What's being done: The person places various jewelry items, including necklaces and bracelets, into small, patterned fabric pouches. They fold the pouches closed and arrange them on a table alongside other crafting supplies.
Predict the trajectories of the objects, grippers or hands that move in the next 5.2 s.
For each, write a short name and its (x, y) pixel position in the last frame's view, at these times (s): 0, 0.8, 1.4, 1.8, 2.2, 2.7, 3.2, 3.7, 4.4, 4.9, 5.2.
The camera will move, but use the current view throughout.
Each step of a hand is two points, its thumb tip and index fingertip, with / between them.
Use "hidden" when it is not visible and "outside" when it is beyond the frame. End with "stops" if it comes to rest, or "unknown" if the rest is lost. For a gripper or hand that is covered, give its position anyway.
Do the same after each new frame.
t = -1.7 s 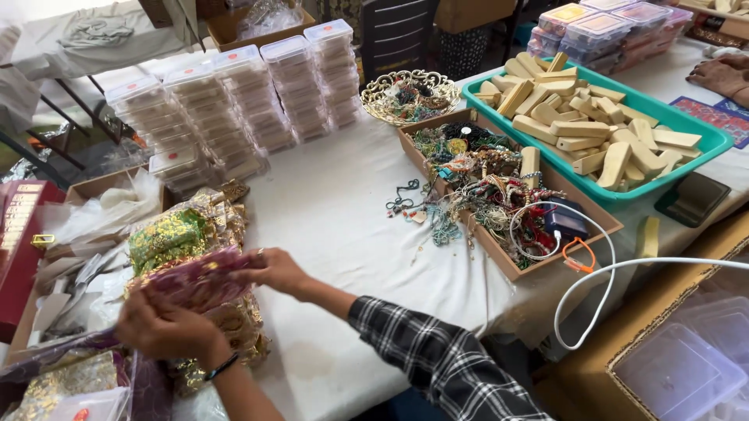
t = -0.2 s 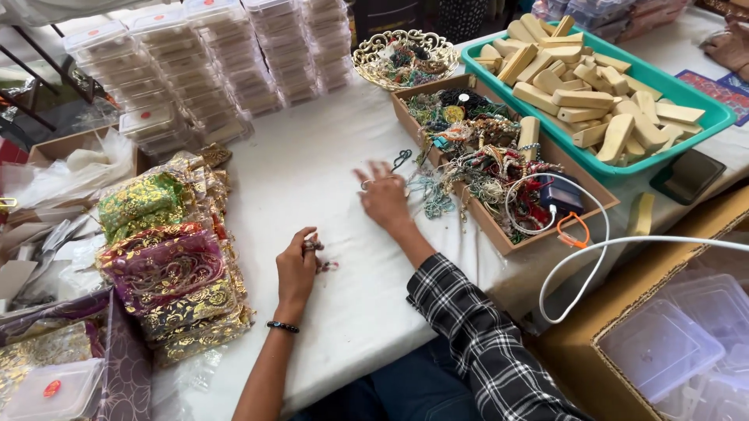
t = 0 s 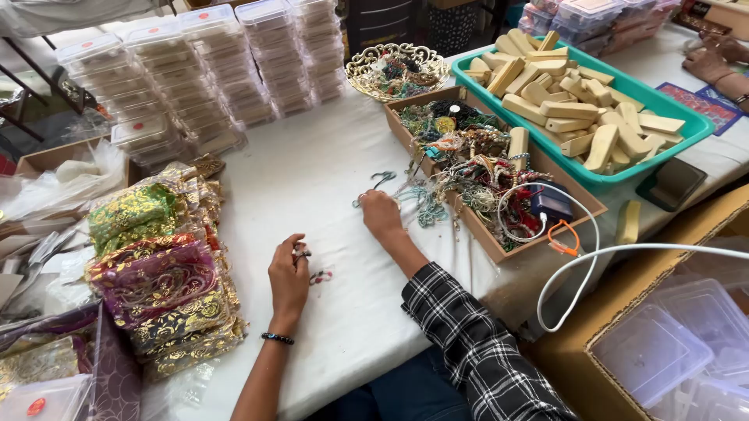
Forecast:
dark green bead strand: (382, 179) (330, 219) (315, 215) (362, 200) (381, 201) (369, 234) (366, 232) (362, 229) (377, 222) (373, 221) (350, 238)
red, white and black bead bracelet: (311, 267) (310, 248) (310, 248) (310, 248) (371, 228) (430, 209) (403, 213) (379, 215) (384, 215) (375, 217) hidden
pale blue bead necklace: (426, 205) (426, 205) (426, 205) (426, 205) (426, 205) (426, 205) (426, 205) (441, 208) (375, 191) (341, 192) (351, 206)
left hand: (299, 253)/(302, 236) (320, 247)/(328, 240) (296, 195)/(307, 188) (300, 205)/(284, 205) (345, 261)/(335, 243) (374, 201)/(370, 213) (426, 190)/(415, 192) (428, 200)/(428, 200) (376, 141)/(369, 147) (338, 146)/(333, 151) (354, 155)/(349, 157)
right hand: (366, 201)/(361, 202) (339, 203)/(335, 197) (336, 200)/(317, 195) (364, 185)/(352, 178) (376, 187)/(362, 179) (355, 214)/(353, 224) (356, 215)/(331, 215) (352, 220)/(329, 219) (379, 205)/(364, 191) (377, 200)/(366, 189) (341, 215)/(326, 211)

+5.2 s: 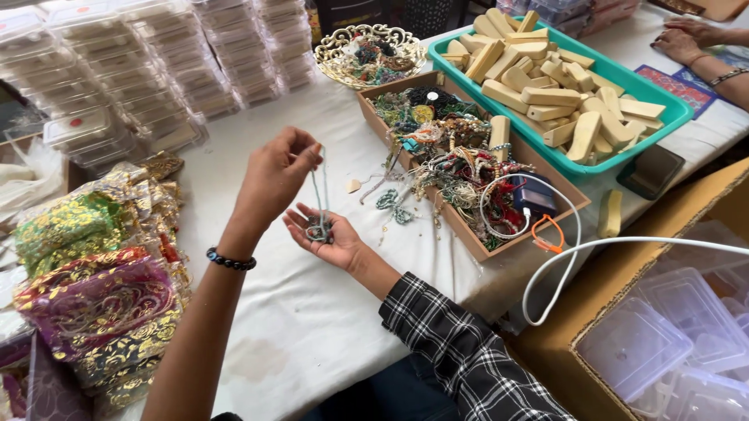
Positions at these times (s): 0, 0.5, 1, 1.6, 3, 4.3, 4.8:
dark green bead strand: (318, 233) (342, 220) hidden hidden hidden hidden hidden
pale blue bead necklace: (321, 199) (335, 211) (341, 216) (358, 199) (348, 220) (364, 222) (334, 237)
white and gold organza pouch: hidden hidden hidden hidden (164, 360) (287, 256) (277, 258)
left hand: (317, 147)/(312, 149) (316, 186)/(312, 186) (338, 193)/(339, 190) outside (236, 290)/(236, 285) (329, 279)/(322, 268) (317, 271)/(316, 270)
right hand: (311, 209)/(295, 206) (347, 200)/(333, 187) (342, 197)/(327, 191) (360, 180)/(352, 173) (352, 199)/(346, 192) (370, 195)/(362, 193) (334, 208)/(328, 225)

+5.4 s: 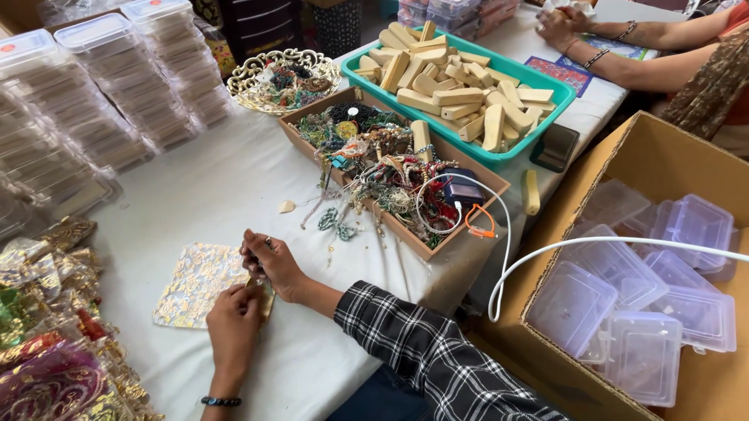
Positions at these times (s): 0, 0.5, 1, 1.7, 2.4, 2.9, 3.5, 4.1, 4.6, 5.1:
pale blue bead necklace: (260, 278) (251, 298) (250, 284) hidden hidden hidden hidden hidden hidden hidden
green and white bead strand: (336, 225) (336, 225) (336, 225) (323, 221) (290, 209) (289, 186) (256, 228) (243, 277) hidden hidden
left hand: (253, 296)/(254, 288) (235, 287)/(234, 284) (238, 290)/(234, 272) (235, 298)/(231, 274) (230, 297)/(226, 278) (231, 298)/(228, 278) (228, 298)/(224, 277) (226, 292)/(198, 268) (246, 329)/(237, 281) (174, 292)/(181, 274)
right hand: (247, 233)/(249, 254) (221, 275)/(220, 280) (281, 277)/(250, 275) (327, 229)/(324, 221) (290, 203)/(278, 197) (295, 184)/(286, 173) (252, 198)/(238, 193) (264, 265)/(247, 273) (261, 256)/(243, 252) (230, 254)/(232, 250)

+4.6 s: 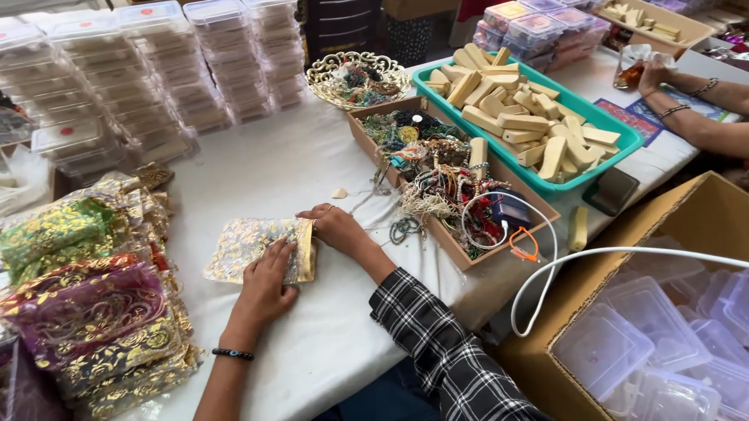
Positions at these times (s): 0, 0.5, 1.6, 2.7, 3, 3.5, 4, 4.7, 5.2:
white and gold organza pouch: (260, 249) (267, 233) (262, 247) (291, 255) (272, 207) (268, 217) (274, 229) (275, 224) (273, 219)
left hand: (290, 288)/(292, 243) (242, 238)/(248, 225) (249, 295)/(249, 256) (227, 249)/(229, 233) (238, 191)/(230, 179) (257, 255)/(261, 252) (265, 260)/(254, 247) (266, 266)/(261, 247) (261, 262)/(261, 244)
right hand: (313, 227)/(299, 220) (297, 214)/(300, 211) (305, 277)/(291, 270) (302, 212)/(300, 198) (296, 169)/(294, 160) (317, 228)/(309, 225) (309, 229)/(318, 226) (318, 244)/(313, 231) (314, 237)/(310, 227)

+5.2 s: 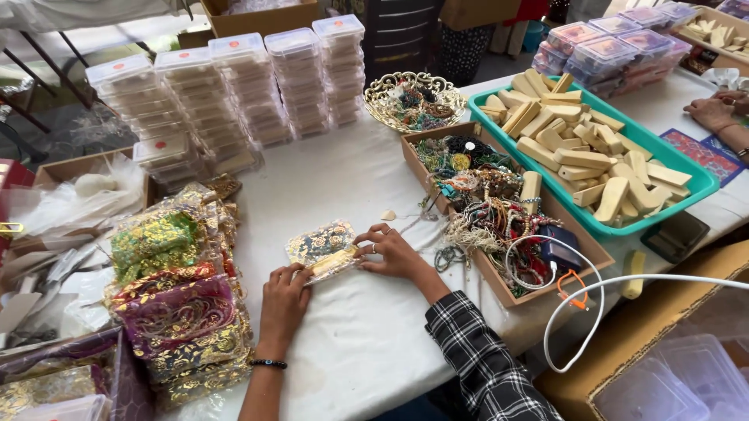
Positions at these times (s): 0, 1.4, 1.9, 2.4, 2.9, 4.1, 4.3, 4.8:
white and gold organza pouch: (323, 250) (325, 260) (293, 248) (166, 264) (170, 270) (301, 241) (304, 246) (306, 231)
left hand: (309, 289)/(311, 272) (335, 271)/(328, 255) (298, 240)/(303, 237) (178, 252)/(179, 238) (99, 270)/(103, 250) (294, 217)/(290, 200) (287, 235)/(288, 212) (283, 234)/(278, 229)
right hand: (359, 269)/(356, 259) (350, 241)/(346, 238) (372, 215)/(361, 215) (364, 219)/(354, 222) (364, 223)/(354, 224) (304, 217)/(306, 201) (318, 222)/(319, 212) (327, 225)/(325, 219)

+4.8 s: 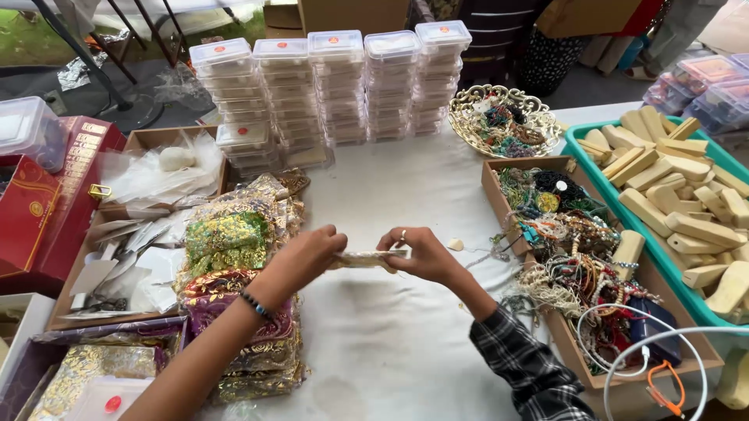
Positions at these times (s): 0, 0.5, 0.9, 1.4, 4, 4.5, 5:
white and gold organza pouch: (363, 258) (390, 329) (400, 334) (391, 324) (208, 276) stops
left hand: (338, 256)/(334, 250) (362, 310)/(360, 305) (372, 367)/(379, 344) (356, 348)/(369, 331) unknown
right hand: (386, 257)/(385, 250) (412, 309)/(411, 306) (432, 338)/(423, 339) (424, 333)/(416, 327) (365, 290)/(361, 288) (363, 290)/(358, 289) (355, 293)/(351, 282)

